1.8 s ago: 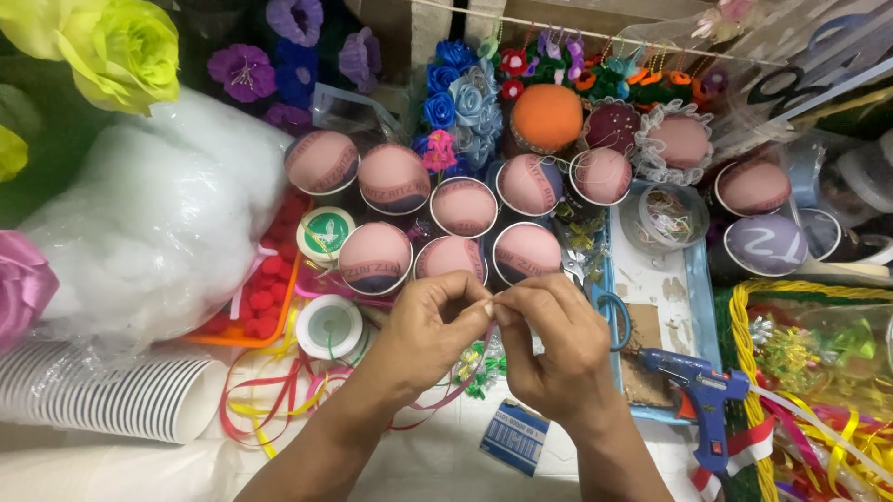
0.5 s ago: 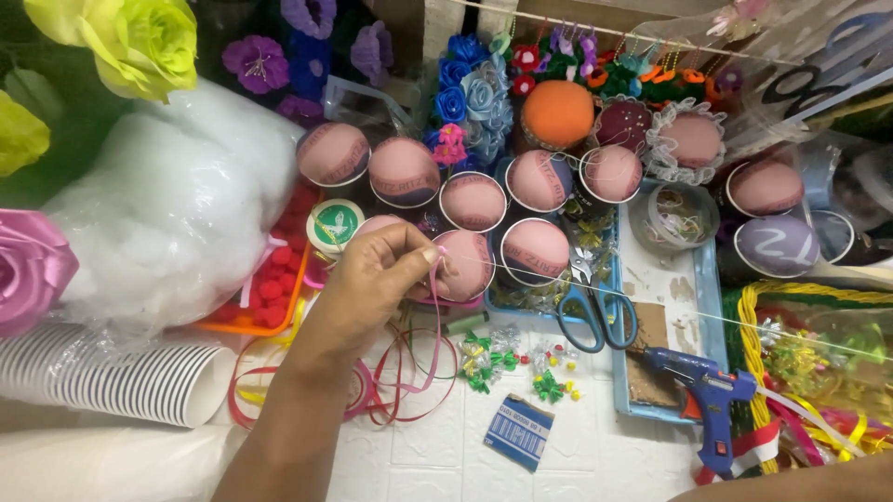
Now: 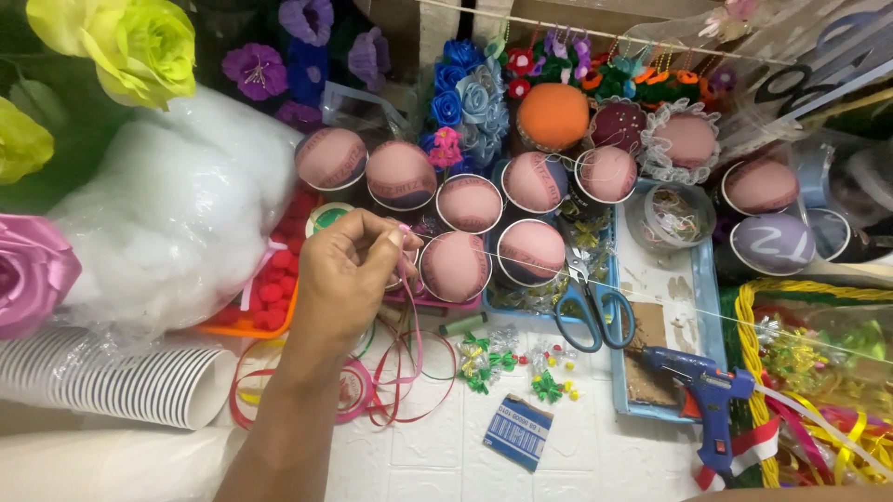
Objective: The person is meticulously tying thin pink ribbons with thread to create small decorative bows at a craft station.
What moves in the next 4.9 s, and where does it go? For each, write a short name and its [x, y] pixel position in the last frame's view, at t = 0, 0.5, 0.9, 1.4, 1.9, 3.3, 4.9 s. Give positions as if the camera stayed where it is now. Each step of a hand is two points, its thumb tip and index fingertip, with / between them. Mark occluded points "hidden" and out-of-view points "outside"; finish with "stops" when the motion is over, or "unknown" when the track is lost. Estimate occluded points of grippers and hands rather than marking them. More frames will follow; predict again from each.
thin pink ribbon: [403, 244] [452, 283] [488, 305] [496, 308] [500, 311] [505, 308] [441, 270]
needle with white thread: hidden [628, 329] [510, 313] [513, 306] [515, 306] [521, 297] [664, 304]
left hand: [401, 236]/[411, 242] [451, 270]/[460, 283] [488, 300]/[490, 310] [498, 302]/[496, 313] [502, 305]/[504, 320] [506, 304]/[504, 316] [445, 258]/[447, 277]

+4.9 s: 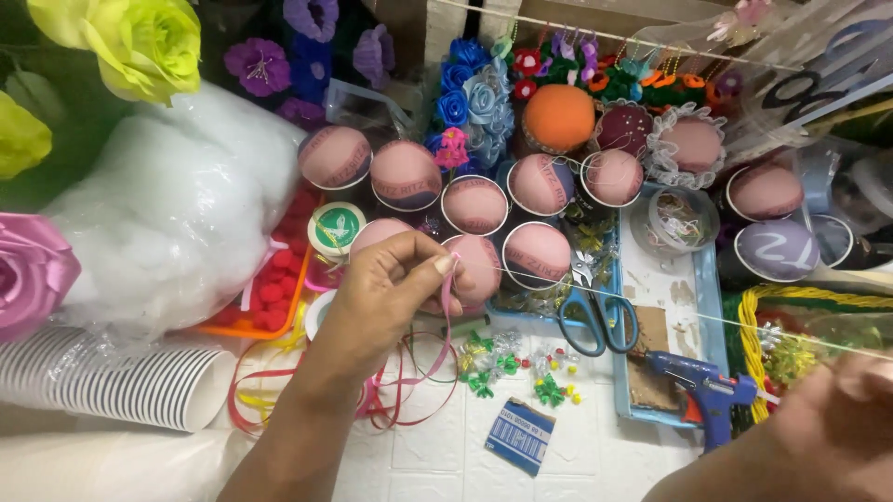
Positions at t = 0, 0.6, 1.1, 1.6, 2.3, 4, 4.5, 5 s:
thin pink ribbon: [451, 272] [439, 261] [462, 271] [483, 284] [494, 295] [456, 261] [402, 229] [454, 275]
needle with white thread: [670, 308] [631, 295] [593, 282] [498, 286] [506, 292] hidden hidden [658, 367]
left hand: [455, 260]/[456, 280] [440, 249]/[437, 273] [458, 262]/[460, 279] [481, 277]/[485, 291] [494, 288]/[493, 302] [446, 251]/[459, 254] [394, 222]/[400, 223] [451, 263]/[455, 277]

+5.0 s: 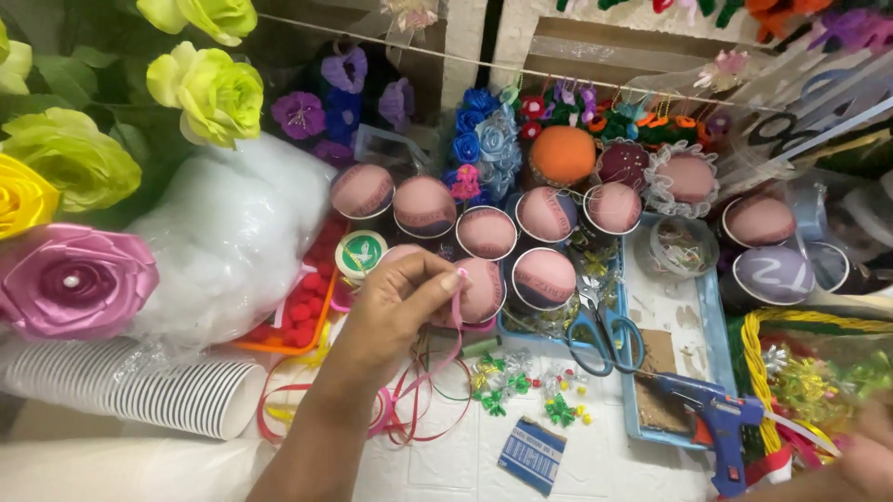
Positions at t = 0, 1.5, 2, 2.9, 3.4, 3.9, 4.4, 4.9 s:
thin pink ribbon: [459, 284] [501, 303] [501, 304] [513, 316] [514, 319] [515, 325] [512, 315] [505, 308]
needle with white thread: [656, 376] [521, 312] [543, 306] [532, 318] [530, 320] [528, 327] [525, 316] [524, 294]
left hand: [456, 273]/[461, 286] [498, 298]/[516, 309] [498, 301]/[505, 315] [509, 313]/[518, 326] [510, 315]/[516, 330] [513, 323]/[516, 335] [511, 313]/[509, 329] [506, 304]/[504, 319]
right hand: outside [531, 323]/[531, 339] [557, 306]/[563, 322] [545, 319]/[543, 329] [541, 321]/[539, 332] [539, 324]/[536, 335] [540, 315]/[533, 324] [536, 311]/[527, 288]

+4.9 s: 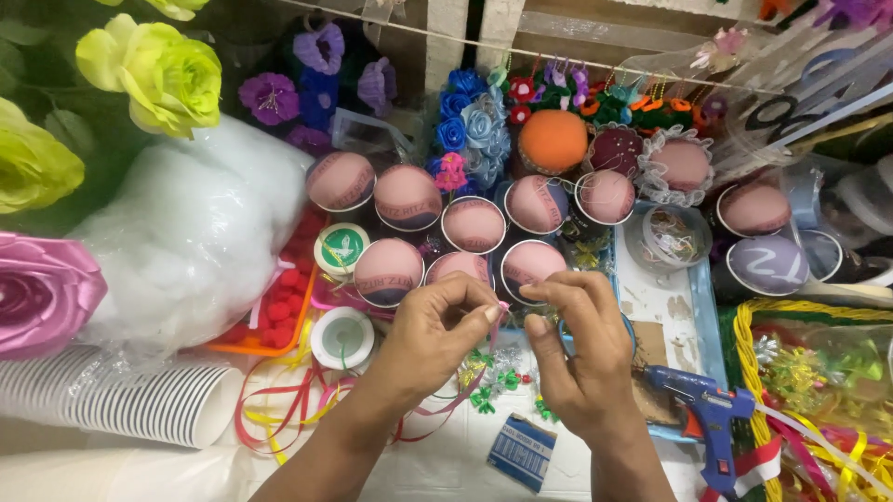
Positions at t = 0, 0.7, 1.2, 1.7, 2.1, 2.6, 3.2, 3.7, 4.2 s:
thin pink ribbon: [500, 314] [483, 304] [480, 315] [525, 386] [498, 439] [488, 409] [495, 409] [490, 391] [504, 399]
needle with white thread: [519, 300] [624, 337] [669, 364] [705, 386] hidden hidden hidden hidden hidden
blue-handled scissors: [619, 328] [619, 328] [619, 328] [619, 328] [619, 328] [619, 328] [589, 323] [681, 354] [614, 486]
left hand: [500, 310]/[498, 326] [483, 296]/[477, 315] [472, 310]/[476, 317] [515, 399]/[520, 411] [496, 437]/[483, 452] [496, 396]/[502, 406] [499, 403]/[503, 401] [492, 392]/[491, 391] [500, 406]/[508, 402]
right hand: [533, 318]/[522, 294] outside unknown

